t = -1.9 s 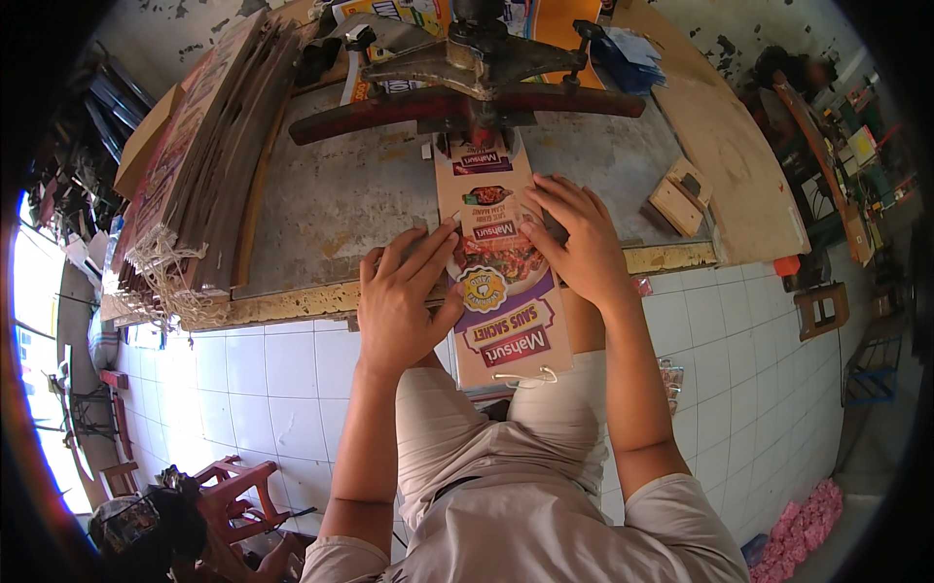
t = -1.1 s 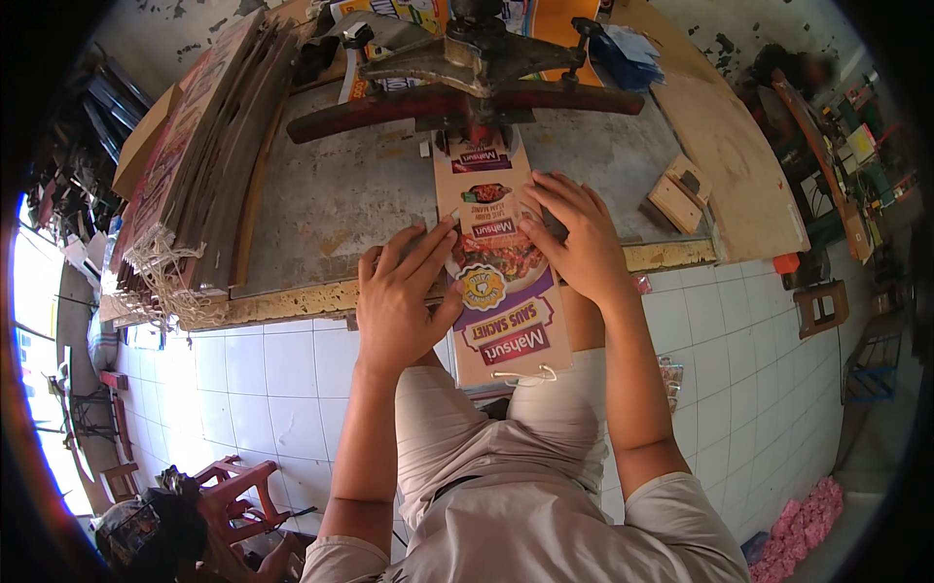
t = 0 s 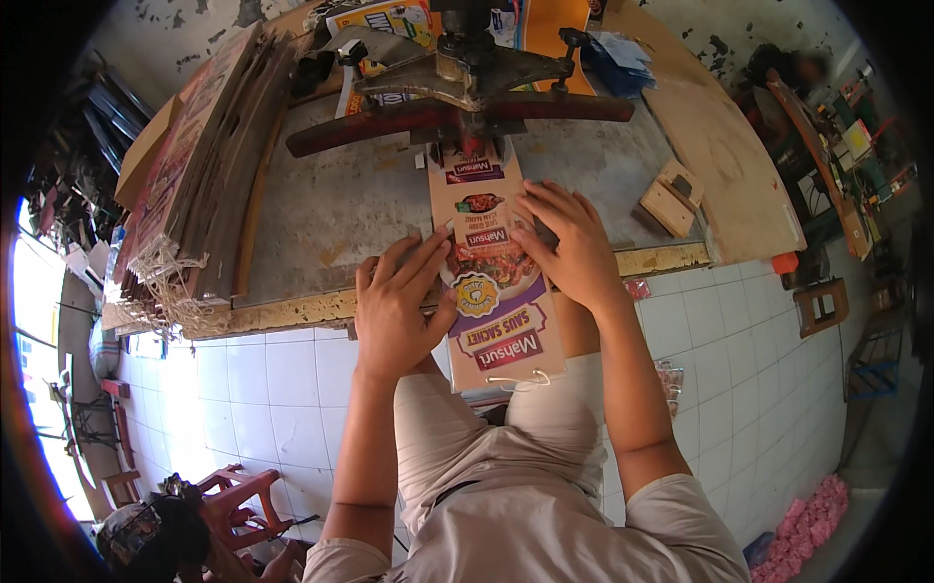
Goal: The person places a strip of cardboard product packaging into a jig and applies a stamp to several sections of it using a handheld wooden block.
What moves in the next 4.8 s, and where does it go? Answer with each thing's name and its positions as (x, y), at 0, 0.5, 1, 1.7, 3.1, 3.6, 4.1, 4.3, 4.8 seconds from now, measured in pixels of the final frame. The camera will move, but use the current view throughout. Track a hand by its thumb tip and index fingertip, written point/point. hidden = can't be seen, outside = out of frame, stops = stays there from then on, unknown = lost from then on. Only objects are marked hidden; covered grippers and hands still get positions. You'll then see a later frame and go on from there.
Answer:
Mahsuri printed cardboard strip: (486, 238) (480, 239) (466, 230) stops
wooden block: (671, 198) (671, 198) (675, 199) (521, 256) stops
right hand: (516, 235)/(525, 200) (598, 218)/(609, 191) (668, 227)/(679, 204) (586, 261)/(592, 224) (626, 228)/(631, 199) (638, 201)/(638, 196) (618, 222)/(625, 196) (618, 222)/(625, 196) (638, 200)/(634, 193)

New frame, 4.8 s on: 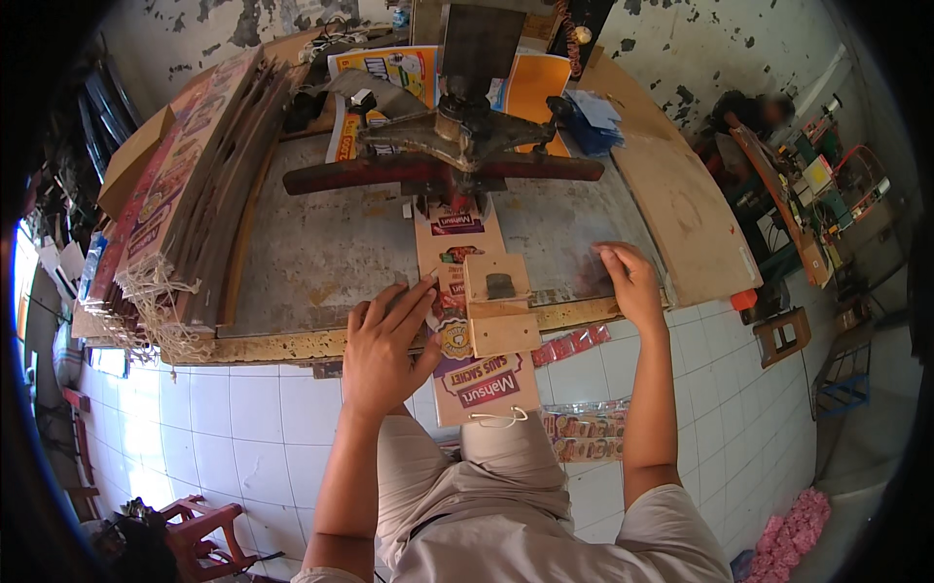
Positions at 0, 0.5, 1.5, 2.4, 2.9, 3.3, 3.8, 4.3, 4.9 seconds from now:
small clear plastic piece: (598, 270) (602, 270) (686, 220) (488, 269) (488, 277) (486, 279) (477, 282) (480, 281) (522, 279)
right hand: (604, 252)/(600, 245) (614, 287)/(594, 255) (690, 226)/(688, 219) (519, 302)/(504, 236) (501, 316)/(499, 239) (500, 318)/(504, 235) (499, 319)/(500, 239) (498, 320)/(495, 244) (528, 305)/(545, 248)

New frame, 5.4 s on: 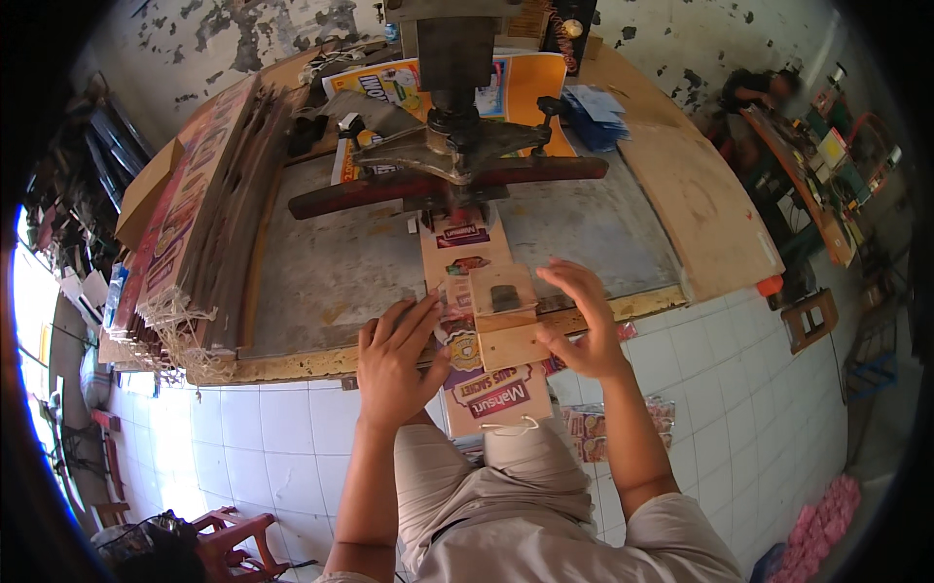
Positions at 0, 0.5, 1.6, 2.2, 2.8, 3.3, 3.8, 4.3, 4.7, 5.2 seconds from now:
wooden block: (506, 316) (503, 314) (461, 247) stops
left hand: (436, 354)/(434, 307) (442, 350)/(436, 306) (443, 354)/(439, 306) (443, 356)/(439, 308) (442, 357)/(438, 309) (407, 286)/(413, 261) (417, 280)/(427, 248) (420, 280)/(426, 248) (421, 281)/(424, 250) (413, 278)/(417, 256)
right hand: (531, 336)/(539, 280) (525, 366)/(511, 337) (471, 274)/(465, 246) (480, 271)/(471, 246) (511, 250)/(509, 227) (500, 256)/(497, 230) (507, 258)/(500, 232) stops

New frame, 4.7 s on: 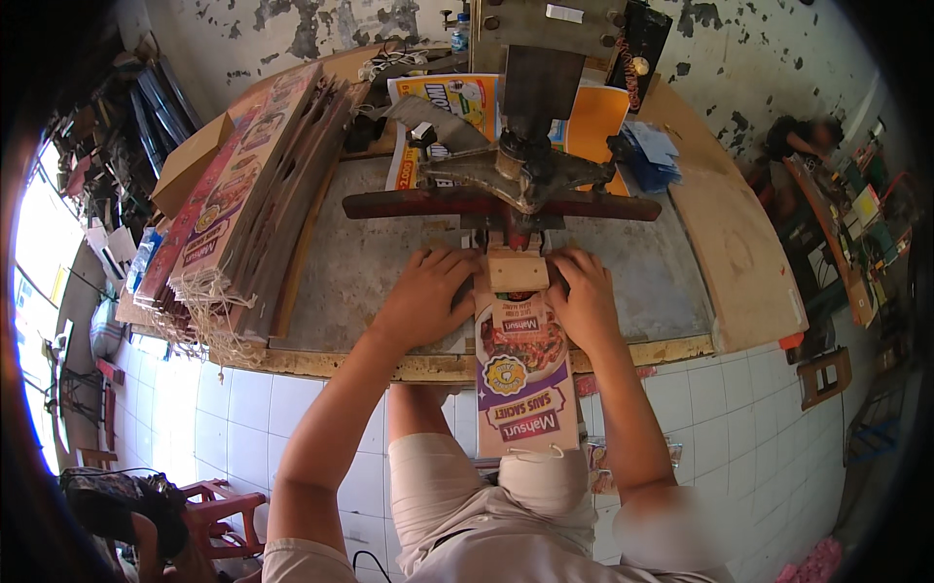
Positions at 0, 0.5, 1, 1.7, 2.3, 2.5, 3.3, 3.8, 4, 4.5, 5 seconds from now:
wooden block: (517, 268) (517, 268) (516, 277) (669, 290) stops
left hand: (467, 298)/(475, 268) (460, 294)/(467, 273) (467, 320)/(480, 289) (433, 380)/(415, 350) (436, 384)/(413, 357) stops
right hand: (555, 285)/(551, 259) (554, 281)/(552, 257) (529, 304)/(538, 274) (660, 324)/(677, 310) (584, 379)/(611, 355) (584, 380)/(610, 357) unknown

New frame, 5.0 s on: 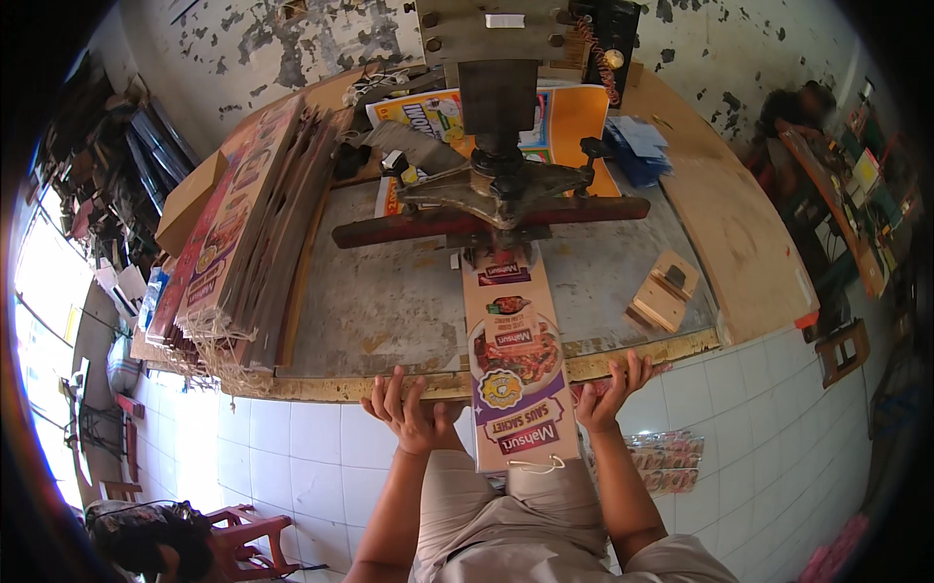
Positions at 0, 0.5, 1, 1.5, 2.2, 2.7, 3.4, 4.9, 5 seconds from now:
Mahsuri printed cardboard strip: (511, 332) (511, 332) (511, 332) (511, 332) (513, 328) (541, 322) (531, 316) (527, 279) (522, 278)
left hand: (442, 404)/(415, 379) (440, 404)/(414, 379) (440, 399)/(419, 377) (443, 398)/(427, 372) (445, 263)/(443, 239) (484, 203)/(481, 183) (470, 176)/(471, 158) (465, 153)/(470, 141) (457, 153)/(463, 140)
right hand: (588, 385)/(611, 361) (586, 385)/(609, 360) (589, 383)/(613, 358) (605, 395)/(620, 356) (537, 459)/(544, 412) (542, 465)/(545, 417) (549, 456)/(546, 411) (547, 405)/(548, 366) (546, 403)/(546, 365)

